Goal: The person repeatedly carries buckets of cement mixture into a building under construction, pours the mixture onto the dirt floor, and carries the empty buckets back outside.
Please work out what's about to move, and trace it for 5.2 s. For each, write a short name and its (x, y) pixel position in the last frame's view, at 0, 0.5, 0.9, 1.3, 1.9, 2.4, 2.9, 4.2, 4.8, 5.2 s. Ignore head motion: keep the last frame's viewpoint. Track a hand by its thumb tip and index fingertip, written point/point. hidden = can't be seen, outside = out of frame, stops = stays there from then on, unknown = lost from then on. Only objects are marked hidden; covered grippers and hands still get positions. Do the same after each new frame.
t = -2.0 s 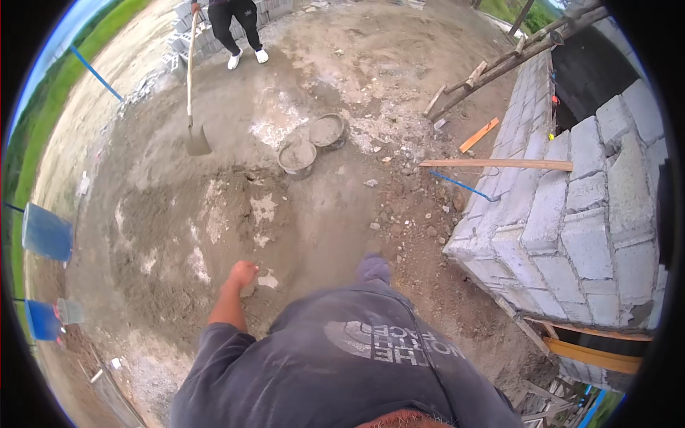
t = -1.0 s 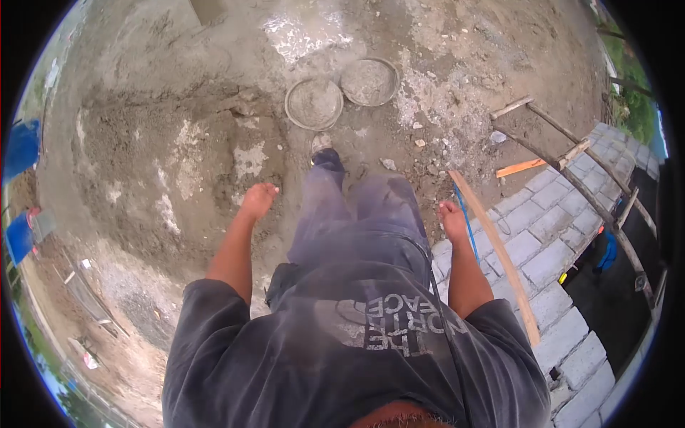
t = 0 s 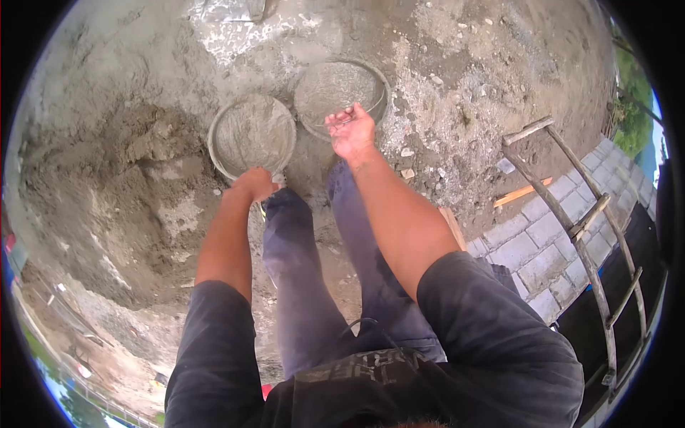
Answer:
grey cement bucket: (253, 138) (224, 187) (163, 236) (168, 282) (326, 311) (377, 359) (373, 368) (418, 378) (440, 370) (445, 357)
dark cement bucket: (341, 100) (420, 215) (391, 353) (296, 372) (229, 395) (237, 380) (271, 391) (348, 400) (376, 391) (403, 396)
left hand: (277, 185)/(265, 184) (218, 240)/(204, 240) (156, 308)/(156, 292) (177, 362)/(174, 350) (318, 374)/(315, 368) (377, 397)/(376, 393) (375, 391)/(376, 388) (419, 396)/(421, 393) (442, 387)/(442, 387) (450, 376)/(449, 374)
right hand: (355, 104)/(352, 112) (437, 251)/(433, 248) (389, 371)/(387, 370) (298, 383)/(296, 383) (234, 413)/(230, 411) (241, 402)/(240, 400) (272, 408)/(270, 408) (351, 411)/(349, 412) (376, 402)/(376, 402) (403, 405)/(404, 404)

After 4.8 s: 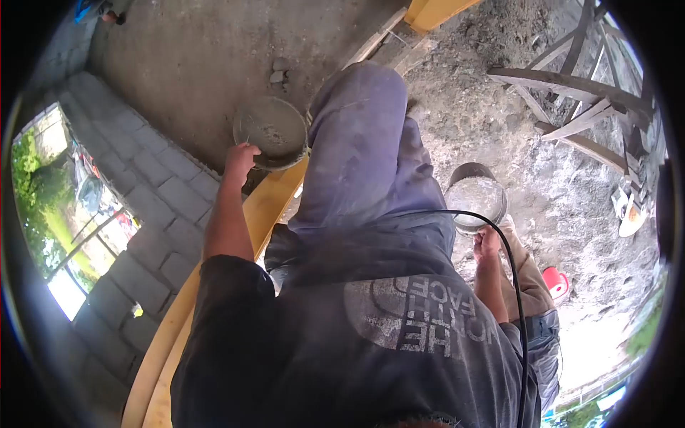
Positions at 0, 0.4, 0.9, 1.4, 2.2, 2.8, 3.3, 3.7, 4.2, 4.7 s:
grey cement bucket: (271, 134) (248, 121) (203, 100) (155, 74) (128, 86) (90, 104) (83, 99) (79, 88) (82, 65) (82, 61)
dark cement bucket: (475, 200) (488, 143) outside outside outside outside (110, 19) (124, 29) (124, 27) (125, 22)
left hand: (258, 152)/(256, 153) (239, 137)/(241, 136) (197, 111)/(202, 110) (145, 83)/(148, 82) (120, 91)/(124, 91) (83, 110)/(85, 111) (78, 101)/(80, 102) (74, 95)/(75, 94) (76, 71)/(76, 73) (66, 69)/(67, 71)
right hand: (481, 233)/(481, 232) (498, 172)/(503, 164) outside outside unknown

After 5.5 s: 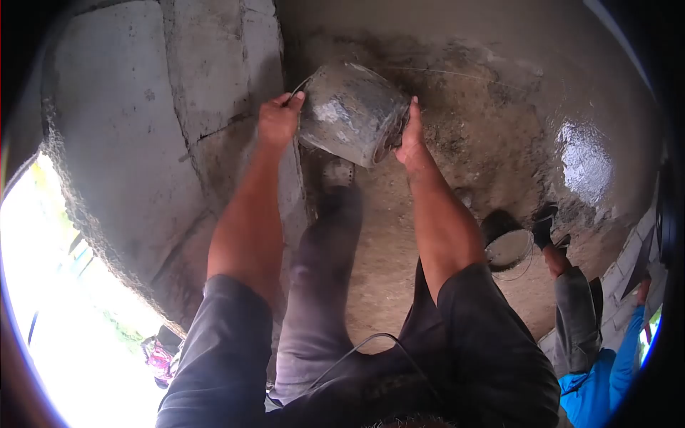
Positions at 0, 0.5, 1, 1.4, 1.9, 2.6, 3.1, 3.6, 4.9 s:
grey cement bucket: (351, 113) (334, 104) (389, 125) (351, 163) (344, 197) (337, 223) stops
dark cement bucket: (506, 246) (506, 246) (506, 246) (506, 246) (506, 246) (506, 246) (507, 251) (501, 314) (518, 157)
left hand: (299, 96)/(293, 99) (278, 130)/(285, 124) (313, 128)/(325, 128) (407, 216)/(399, 212) (329, 242)/(328, 240) (524, 286)/(516, 281) (528, 284)/(522, 284) (543, 387)/(540, 382) (473, 169)/(478, 172)
right hand: (418, 98)/(398, 108) (329, 76)/(379, 57) (469, 141)/(473, 131) (503, 284)/(504, 273) (501, 367)/(507, 360) (517, 336)/(520, 330) (512, 332)/(511, 326) (527, 268)/(518, 264) (602, 226)/(594, 218)

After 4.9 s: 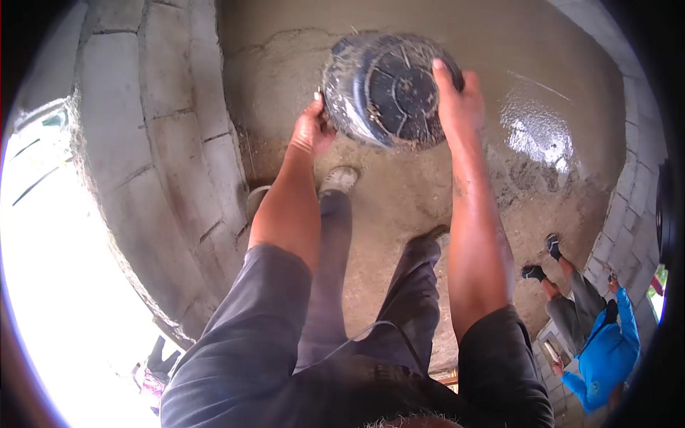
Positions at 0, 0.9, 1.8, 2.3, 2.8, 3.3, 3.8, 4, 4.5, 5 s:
grey cement bucket: (258, 200) (258, 200) (230, 194) (289, 239) (495, 320) (498, 378) (488, 414) (483, 418) (456, 427) outside
dark cement bucket: (390, 91) (398, 175) (451, 400) (356, 394) (348, 394) (357, 401) (365, 396) (381, 416) (414, 412) (400, 420)
left hand: (317, 93)/(328, 98) (363, 198)/(353, 188) (190, 207)/(199, 225) (350, 355)/(316, 330) (519, 379)/(510, 382) (501, 402)/(500, 404) outside outside outside outside
right hand: (437, 66)/(450, 81) (413, 209)/(406, 210) (467, 410)/(462, 415) (353, 421)/(353, 425) (351, 420)/(352, 423) (358, 427)/outside (370, 415)/(369, 415) outside outside outside

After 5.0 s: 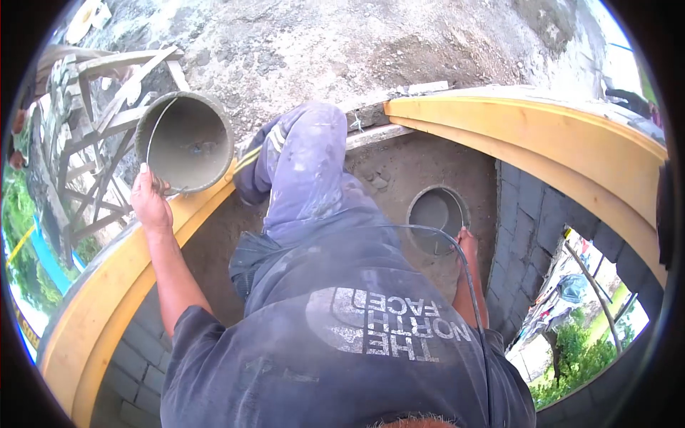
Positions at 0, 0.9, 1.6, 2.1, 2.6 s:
grey cement bucket: (185, 142) outside outside hidden hidden
dark cement bucket: (438, 219) (387, 109) (515, 32) (527, 18) (562, 56)
left hand: (144, 168)/(153, 183) outside unknown
right hand: (465, 227)/(461, 236) (404, 125)/(397, 126) (526, 48)/(522, 42) (533, 28)/(530, 20) (567, 69)/(566, 65)

